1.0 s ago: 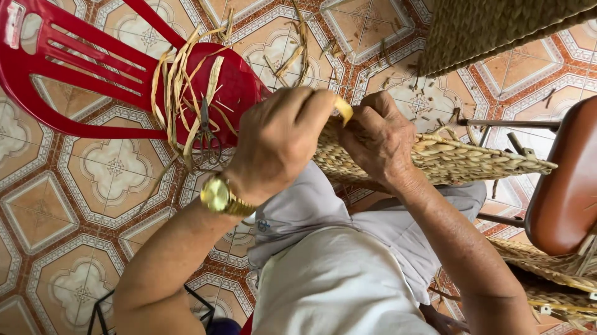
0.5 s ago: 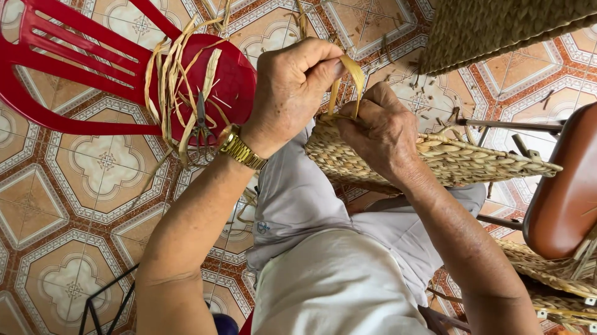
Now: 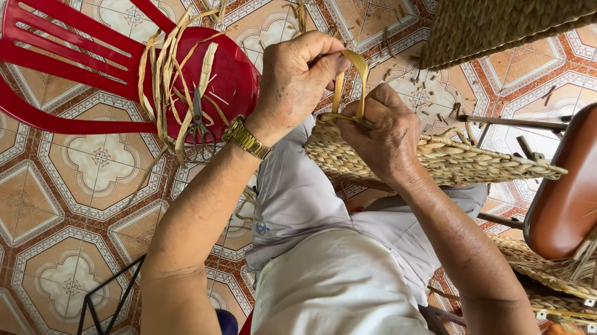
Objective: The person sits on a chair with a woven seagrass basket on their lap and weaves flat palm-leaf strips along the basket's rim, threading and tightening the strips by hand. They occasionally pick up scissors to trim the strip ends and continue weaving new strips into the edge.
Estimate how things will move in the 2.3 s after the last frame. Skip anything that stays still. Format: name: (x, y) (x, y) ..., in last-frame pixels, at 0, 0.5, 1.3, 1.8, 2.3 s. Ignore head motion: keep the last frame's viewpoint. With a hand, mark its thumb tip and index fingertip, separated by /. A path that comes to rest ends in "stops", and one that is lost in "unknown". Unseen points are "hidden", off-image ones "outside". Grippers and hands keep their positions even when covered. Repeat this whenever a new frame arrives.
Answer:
flat yellow palm-leaf strip: (357, 65) (353, 91) (347, 144) (346, 148) (338, 158)
left hand: (347, 57)/(346, 53) (337, 102)/(329, 93) (357, 169)/(352, 172) (356, 174)/(352, 176) (346, 192)/(335, 171)
right hand: (341, 124)/(350, 113) (349, 125)/(361, 113) (361, 131)/(360, 122) (358, 129)/(353, 118) (353, 142)/(364, 126)

